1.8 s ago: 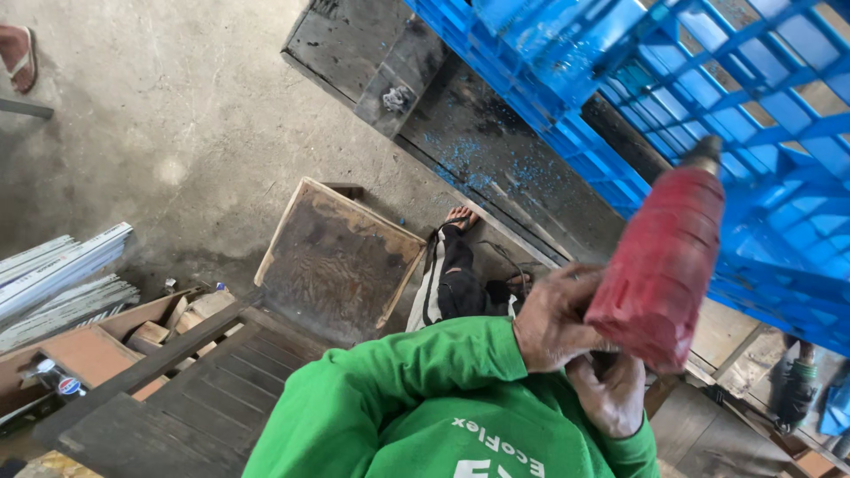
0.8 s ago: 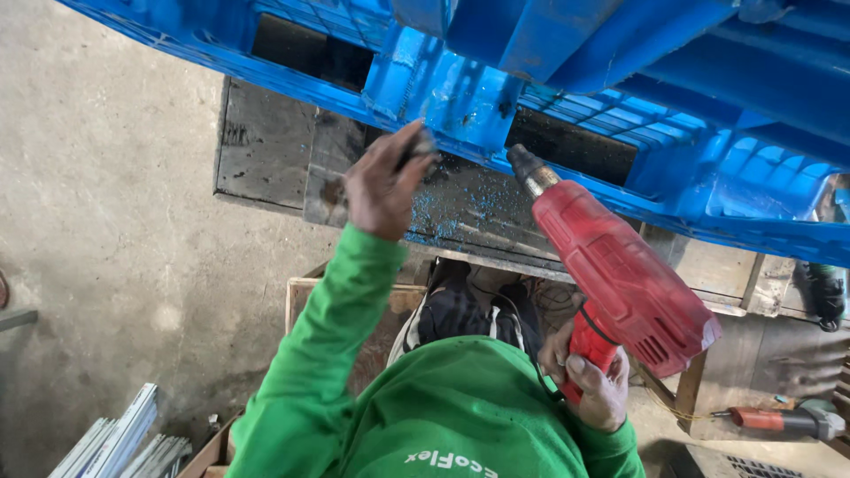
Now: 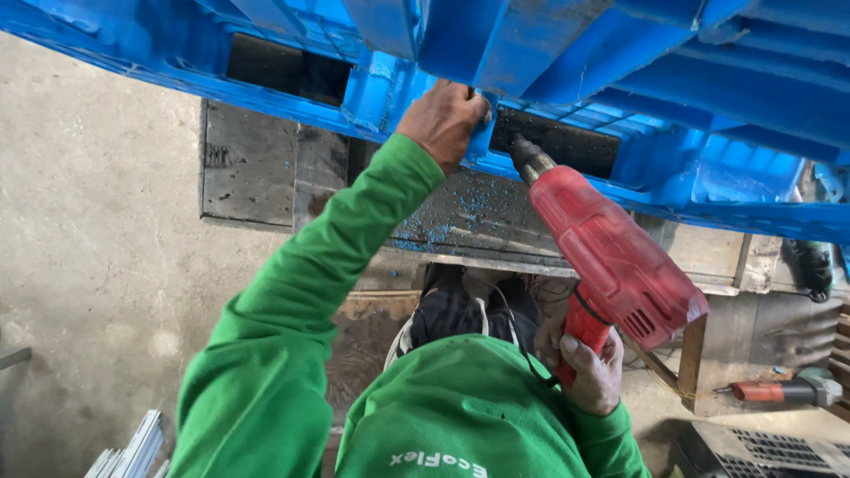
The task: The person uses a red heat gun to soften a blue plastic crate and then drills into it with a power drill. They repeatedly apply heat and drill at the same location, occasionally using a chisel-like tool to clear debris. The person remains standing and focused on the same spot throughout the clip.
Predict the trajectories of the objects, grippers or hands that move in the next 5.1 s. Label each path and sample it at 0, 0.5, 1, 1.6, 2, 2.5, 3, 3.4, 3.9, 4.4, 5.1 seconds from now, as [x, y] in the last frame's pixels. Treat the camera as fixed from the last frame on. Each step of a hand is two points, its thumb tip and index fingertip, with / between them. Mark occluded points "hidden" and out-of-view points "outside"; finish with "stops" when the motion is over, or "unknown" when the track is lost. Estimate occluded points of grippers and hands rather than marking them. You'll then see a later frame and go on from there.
red heat gun: [608, 259] [620, 241] [610, 231] [612, 227] [621, 229] [628, 234] [628, 232] [630, 232] [628, 223] [628, 218] [629, 215]
small crumpled gray rag: hidden hidden [483, 127] [482, 128] [487, 131] [488, 131] [493, 135] [510, 122] [512, 132] [535, 114] [505, 136]
left hand: [476, 113]/[478, 107] [459, 98]/[464, 98] [463, 129]/[469, 117] [469, 118]/[470, 114] [471, 123]/[474, 117] [469, 128]/[475, 119] [474, 130]/[481, 120] [489, 122]/[492, 112] [489, 129]/[491, 127] [510, 106]/[517, 101] [482, 130]/[490, 132]
right hand: [569, 340]/[560, 334] [628, 314]/[585, 282] [634, 294]/[589, 273] [634, 288]/[596, 284] [637, 286]/[599, 297] [644, 291]/[598, 270] [636, 285]/[592, 264] [637, 287]/[592, 267] [640, 280]/[593, 260] [638, 278]/[598, 261] [640, 273]/[595, 254]

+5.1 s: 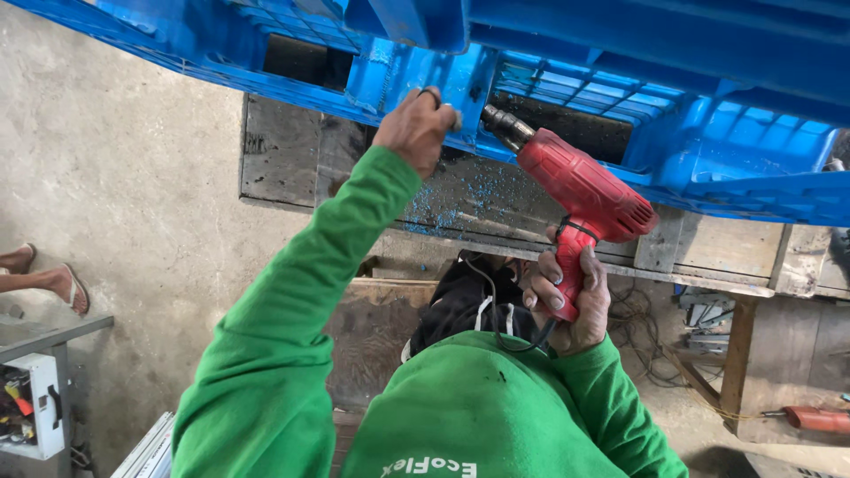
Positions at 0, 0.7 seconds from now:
small crumpled gray rag: [454, 119] [424, 116]
left hand: [442, 117]/[451, 118] [420, 127]/[418, 111]

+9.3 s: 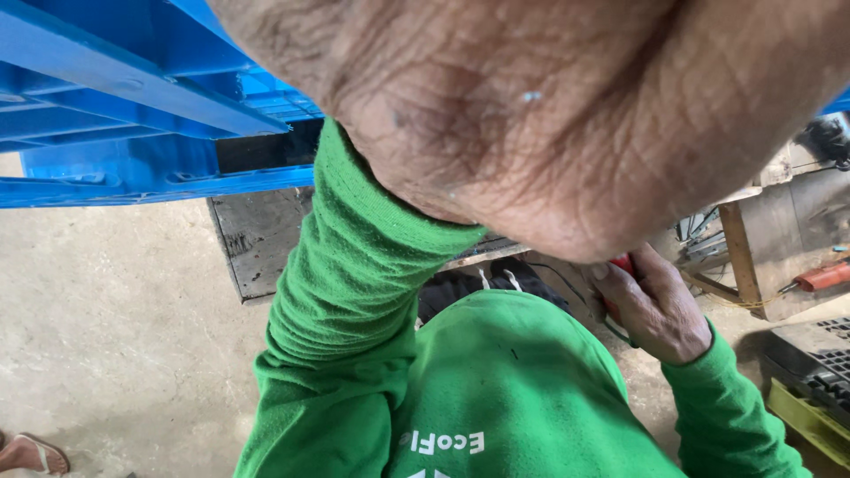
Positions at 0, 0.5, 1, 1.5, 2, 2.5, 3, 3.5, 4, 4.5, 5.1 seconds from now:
red heat gun: [622, 270] [561, 183] [540, 178] [537, 165] [528, 150] [527, 136] [525, 121] [528, 121] [528, 120] [528, 125] [528, 129]
right hand: [600, 266]/[591, 261] [581, 270]/[569, 253] [554, 264]/[544, 231] [551, 252]/[548, 212] [539, 242]/[540, 197] [543, 231]/[538, 190] [538, 213]/[538, 168] [543, 213]/[541, 171] [542, 213]/[540, 171] [543, 217]/[541, 173] [542, 220]/[539, 179]

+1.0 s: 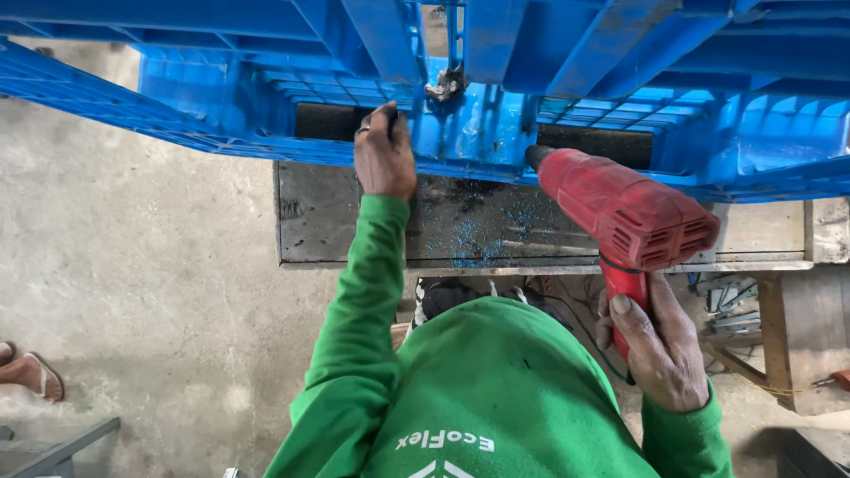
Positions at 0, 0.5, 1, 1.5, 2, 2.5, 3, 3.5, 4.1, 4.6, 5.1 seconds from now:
red heat gun: [622, 212] [623, 199] [619, 183] [623, 169] [623, 154] [625, 155] [625, 154] [624, 158] [624, 162] [624, 192] [604, 244]
left hand: [401, 116]/[393, 106] [412, 112]/[403, 116] [393, 100]/[396, 121] [392, 102]/[392, 123] [393, 101]/[392, 126] [396, 101]/[392, 127] [394, 101]/[392, 124] [469, 158]/[459, 143] [471, 158]/[466, 153] [486, 189]/[481, 176] [560, 244]/[611, 242]
right hand: [622, 298]/[612, 264] [625, 286]/[623, 247] [617, 273]/[619, 231] [625, 263]/[620, 223] [622, 244]/[624, 201] [625, 246]/[625, 205] [625, 245]/[624, 205] [624, 249]/[624, 207] [624, 252]/[622, 213] [630, 286]/[630, 238] [585, 325]/[597, 295]

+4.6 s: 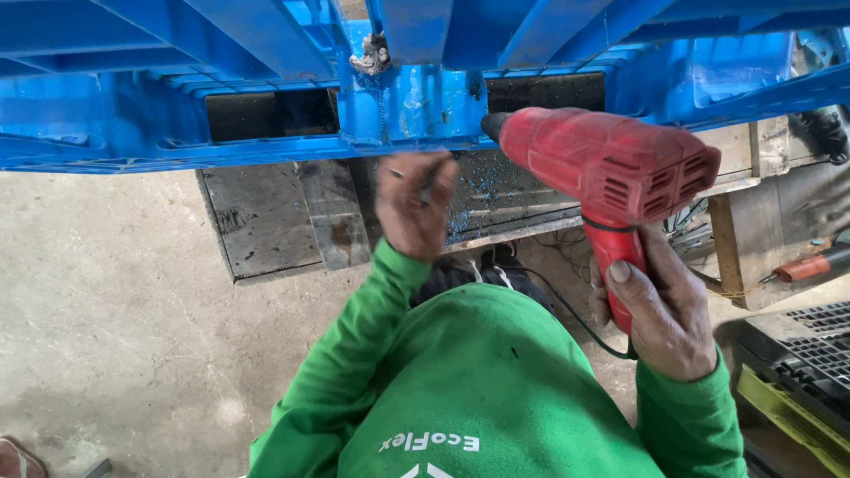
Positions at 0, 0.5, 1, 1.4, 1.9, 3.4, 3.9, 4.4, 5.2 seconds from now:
red heat gun: [606, 166] [586, 221] [583, 222] [585, 207] [581, 195] [582, 187] [581, 186] [588, 176] [596, 180]
left hand: [454, 171]/[446, 157] [544, 232]/[594, 220] [543, 241]/[592, 219] [543, 221]/[592, 204] [539, 207]/[588, 188] [537, 196]/[587, 187] [536, 195]/[587, 186] [545, 183]/[596, 174] [552, 189]/[606, 175]
right hand: [621, 270]/[614, 215] [572, 305]/[581, 272] [570, 308]/[575, 279] [572, 293]/[575, 266] [570, 283]/[572, 259] [569, 276]/[572, 253] [568, 274]/[569, 252] [579, 267]/[578, 238] [595, 276]/[588, 244]

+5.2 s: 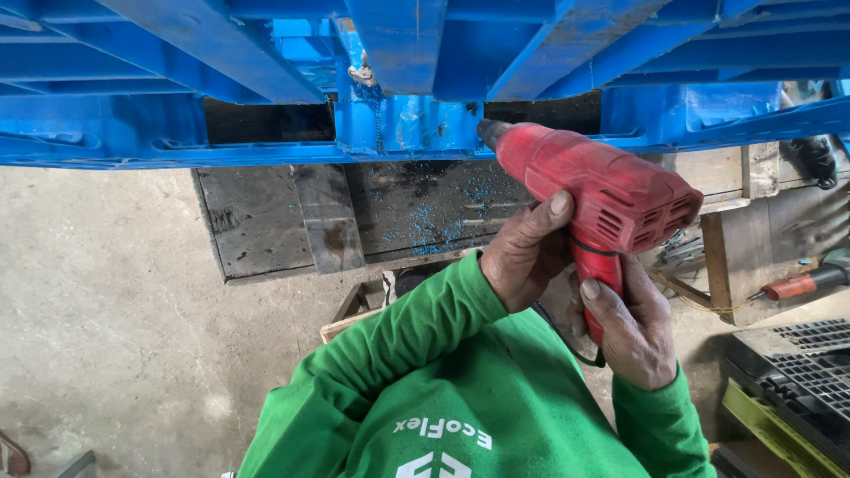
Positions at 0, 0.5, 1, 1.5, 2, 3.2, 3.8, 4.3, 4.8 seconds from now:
red heat gun: [595, 190] [597, 193] [597, 194] [596, 194] [591, 208] [581, 235] [577, 233] [580, 229] [586, 211]
left hand: [552, 198]/[605, 185] [555, 201]/[610, 194] [555, 203]/[606, 193] [554, 203]/[606, 191] [552, 217]/[604, 214] [551, 252]/[590, 231] [544, 246]/[587, 231] [549, 244]/[589, 226] [553, 226]/[595, 210]
right hand: [592, 285]/[586, 252] [593, 289]/[590, 249] [593, 289]/[591, 245] [591, 291]/[588, 250] [589, 300]/[584, 266] [559, 314]/[563, 286] [559, 311]/[562, 281] [569, 311]/[568, 286] [575, 296]/[574, 267]

